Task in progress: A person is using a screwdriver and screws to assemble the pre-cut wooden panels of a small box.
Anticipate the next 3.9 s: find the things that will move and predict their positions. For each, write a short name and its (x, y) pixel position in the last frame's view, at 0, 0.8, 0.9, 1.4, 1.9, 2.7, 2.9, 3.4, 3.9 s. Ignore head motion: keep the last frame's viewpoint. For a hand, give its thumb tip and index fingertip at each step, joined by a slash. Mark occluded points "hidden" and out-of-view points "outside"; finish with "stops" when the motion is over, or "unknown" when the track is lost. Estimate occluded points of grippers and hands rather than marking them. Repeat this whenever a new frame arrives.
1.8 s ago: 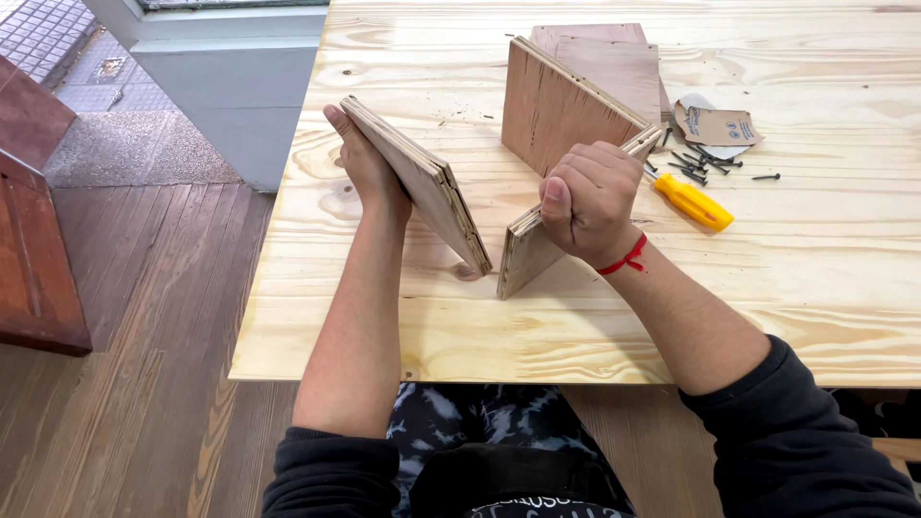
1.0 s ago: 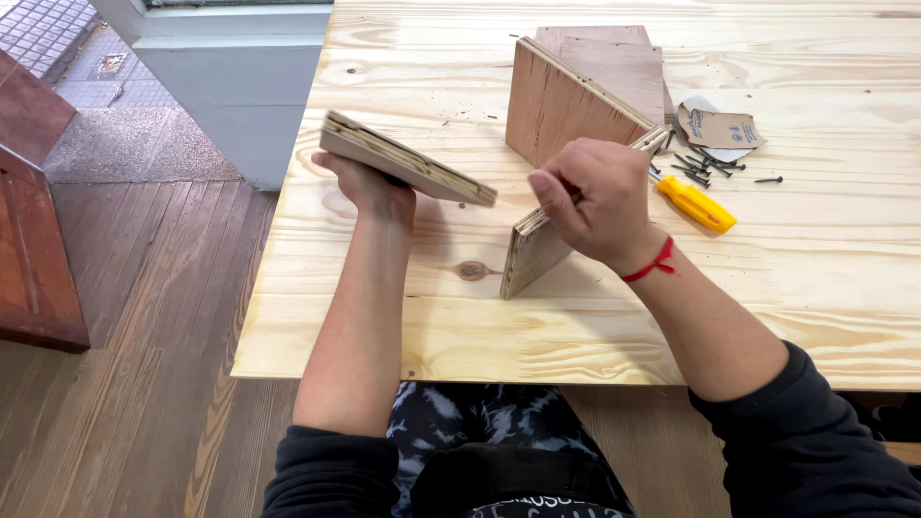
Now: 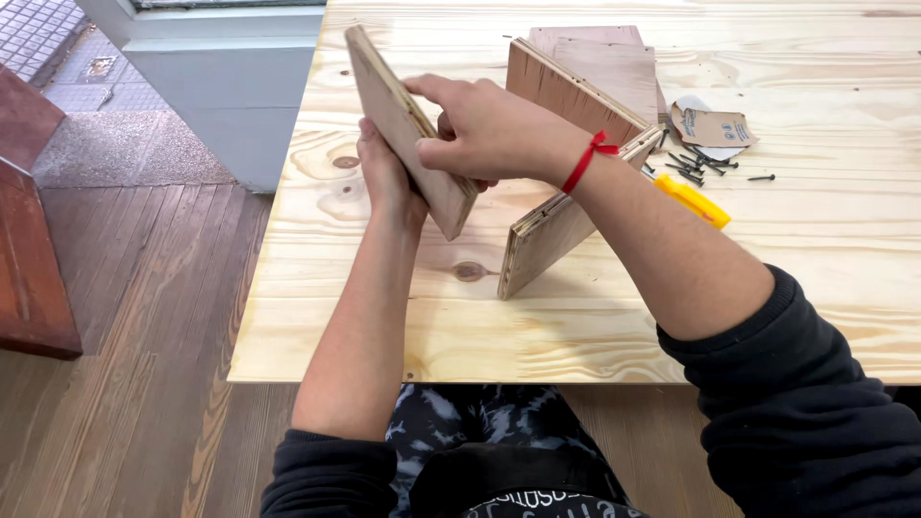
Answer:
single plywood panel: (409, 137) (452, 192) (459, 197) (461, 197) (460, 198) (431, 191) (431, 190) (429, 189) (449, 173)
left hand: (357, 126)/(395, 119) (379, 112)/(415, 124) (389, 118)/(424, 128) (387, 109)/(429, 127) (386, 107)/(425, 136) (348, 115)/(391, 136) (345, 115)/(390, 134) (342, 114)/(387, 130) (387, 52)/(419, 105)
right hand: (434, 149)/(398, 100) (537, 271)/(535, 201) (520, 264)/(534, 197) (520, 265)/(537, 194) (521, 264)/(540, 194) (521, 264)/(539, 197) (522, 263)/(540, 196) (520, 264)/(541, 197) (469, 173)/(464, 113)

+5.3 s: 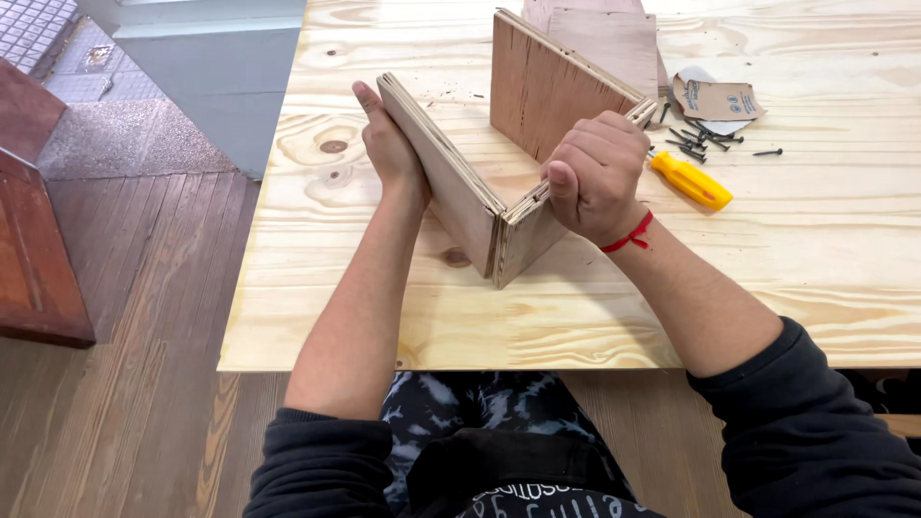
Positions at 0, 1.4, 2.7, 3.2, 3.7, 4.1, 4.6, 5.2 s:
single plywood panel: (443, 176) (413, 170) (445, 175) (430, 186) (473, 182) (485, 173) (488, 167) (476, 163)
L-shaped joined plywood panels: (578, 124) (579, 119) (570, 114) (576, 92) (584, 76) (583, 75) (579, 72) (576, 67)
left hand: (355, 84)/(406, 122) (341, 102)/(369, 132) (391, 82)/(403, 98) (514, 217)/(488, 167) (561, 184)/(531, 152) (573, 177)/(541, 146) (606, 182)/(602, 144) (597, 188)/(597, 143)
right hand: (561, 164)/(560, 184) (567, 156)/(565, 180) (471, 134)/(488, 134) (587, 113)/(574, 153) (599, 76)/(584, 127) (612, 76)/(587, 126) (599, 75)/(588, 73) (650, 138)/(651, 141)

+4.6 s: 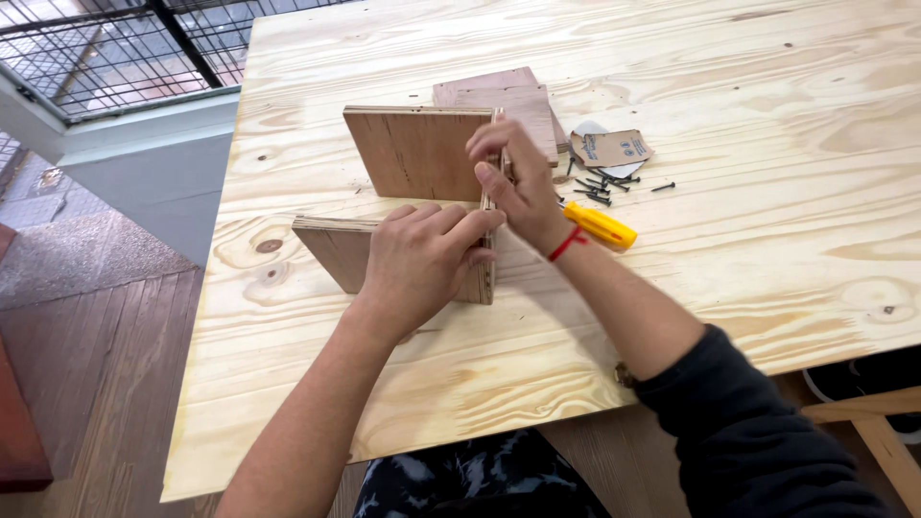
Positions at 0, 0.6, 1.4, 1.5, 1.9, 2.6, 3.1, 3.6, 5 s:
L-shaped joined plywood panels: (458, 163) (449, 163) (449, 165) (449, 164) (445, 163) (442, 164) stops
left hand: (500, 254)/(490, 221) (496, 259)/(487, 220) (493, 260)/(489, 217) (492, 260)/(489, 217) (491, 258)/(488, 218) (493, 259)/(490, 215) (490, 261)/(490, 218) (490, 261)/(492, 218) (477, 266)/(485, 182)
right hand: (477, 162)/(470, 159) (560, 190)/(561, 192) (512, 240)/(508, 246) (512, 241)/(507, 247) (501, 241)/(503, 247) (510, 240)/(500, 252) (509, 220)/(522, 281) (509, 228)/(517, 280) (509, 238)/(506, 260)

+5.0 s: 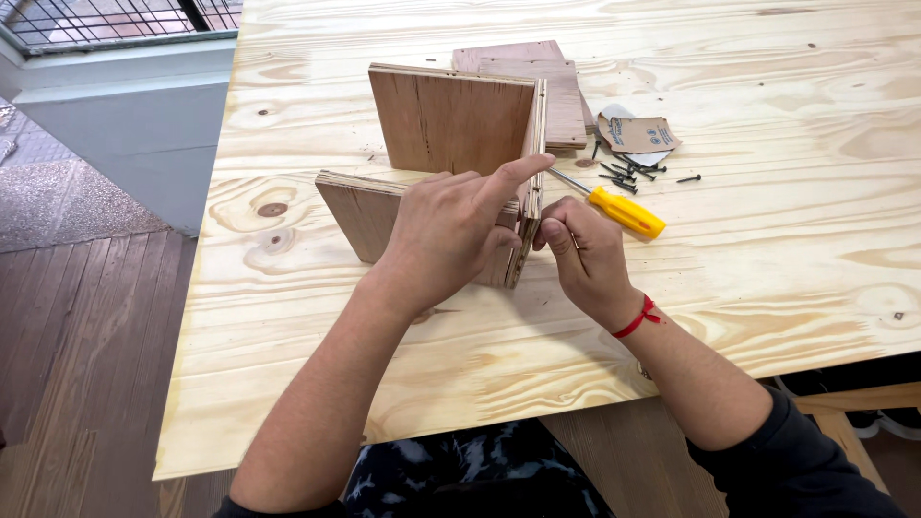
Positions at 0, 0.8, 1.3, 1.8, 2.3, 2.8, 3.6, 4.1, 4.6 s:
yellow-handled screwdriver: (607, 201) (607, 201) (607, 201) (607, 201) (607, 201) (607, 201) (658, 182) (706, 250) (689, 239)
left hand: (514, 246)/(542, 156) (515, 248)/(543, 162) (520, 246)/(537, 189) (519, 242)/(528, 201) (521, 241)/(527, 184) (518, 241)/(532, 173) (515, 243)/(540, 189) (510, 239)/(535, 201) (512, 238)/(537, 200)
right hand: (553, 219)/(543, 242) (556, 206)/(550, 258) (555, 224)/(539, 244) (546, 226)/(551, 225) (546, 208)/(551, 254) (546, 211)/(560, 250) (668, 190)/(656, 172) (722, 265)/(717, 237) (705, 253)/(701, 227)

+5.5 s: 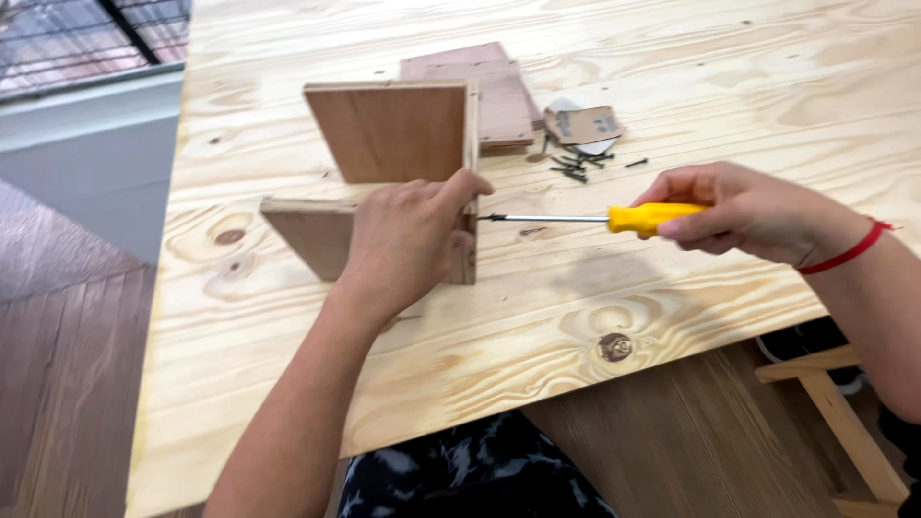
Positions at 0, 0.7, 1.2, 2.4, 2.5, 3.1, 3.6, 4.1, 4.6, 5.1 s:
yellow-handled screwdriver: (622, 219) (624, 201) (623, 196) (622, 203) (618, 202) (612, 203) (617, 206) (614, 206) (612, 200) (614, 195)
right hand: (661, 238)/(638, 225) (677, 223)/(690, 165) (666, 221)/(686, 151) (664, 206)/(653, 203) (659, 193)/(670, 199) (648, 201)/(643, 186) (659, 202)/(640, 217) (656, 212)/(638, 212) (647, 193)/(630, 183) (650, 188)/(645, 160)

